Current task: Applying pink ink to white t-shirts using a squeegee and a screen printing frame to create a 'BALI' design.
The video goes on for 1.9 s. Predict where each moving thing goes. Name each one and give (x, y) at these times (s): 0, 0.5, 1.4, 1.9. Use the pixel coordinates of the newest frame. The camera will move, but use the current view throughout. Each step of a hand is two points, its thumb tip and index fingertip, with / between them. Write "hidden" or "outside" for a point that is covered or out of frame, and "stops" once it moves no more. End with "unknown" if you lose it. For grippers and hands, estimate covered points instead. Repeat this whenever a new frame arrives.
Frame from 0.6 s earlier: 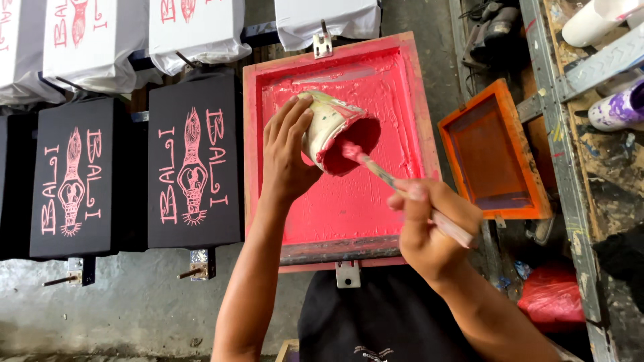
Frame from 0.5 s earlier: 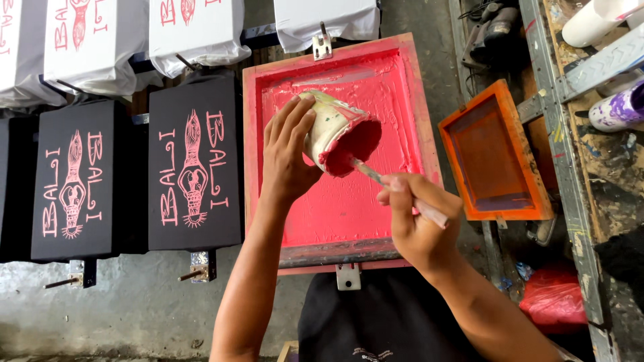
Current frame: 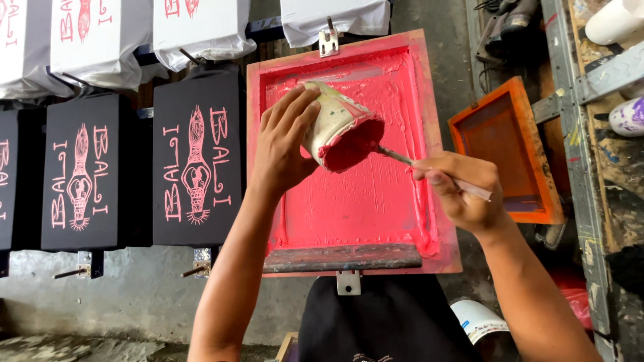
white plastic cup of pink ink: (342, 129) (311, 97) (323, 129) (289, 113)
ink-stained spatula stick: (425, 169) (403, 133) (395, 150) (383, 143)
left hand: (328, 140)/(322, 105) (295, 124)/(306, 81) (313, 145)/(308, 112) (279, 135)/(277, 97)
right hand: (429, 169)/(412, 168) (443, 128)/(419, 135) (399, 151)/(387, 150) (423, 138)/(399, 144)

